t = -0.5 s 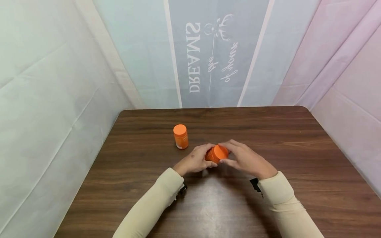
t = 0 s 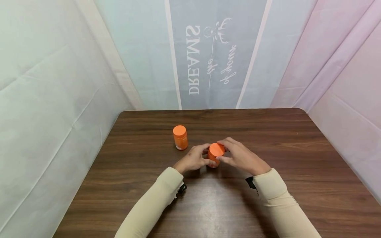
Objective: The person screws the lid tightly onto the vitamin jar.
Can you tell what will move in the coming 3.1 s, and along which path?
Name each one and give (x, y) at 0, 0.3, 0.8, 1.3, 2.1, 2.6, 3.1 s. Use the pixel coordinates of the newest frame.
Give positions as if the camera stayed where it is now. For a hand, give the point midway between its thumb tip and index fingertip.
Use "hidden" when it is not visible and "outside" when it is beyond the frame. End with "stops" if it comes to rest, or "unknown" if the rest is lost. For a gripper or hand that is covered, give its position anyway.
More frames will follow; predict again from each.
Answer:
orange vitamin jar with lid: (215, 155) (216, 155) (219, 153) (222, 149) (224, 144) (225, 141) hidden
left hand: (219, 156) (218, 156) (220, 154) (224, 149) (224, 145) (223, 143) unknown
right hand: (220, 153) (220, 152) (223, 149) (228, 146) (233, 143) (235, 142) unknown

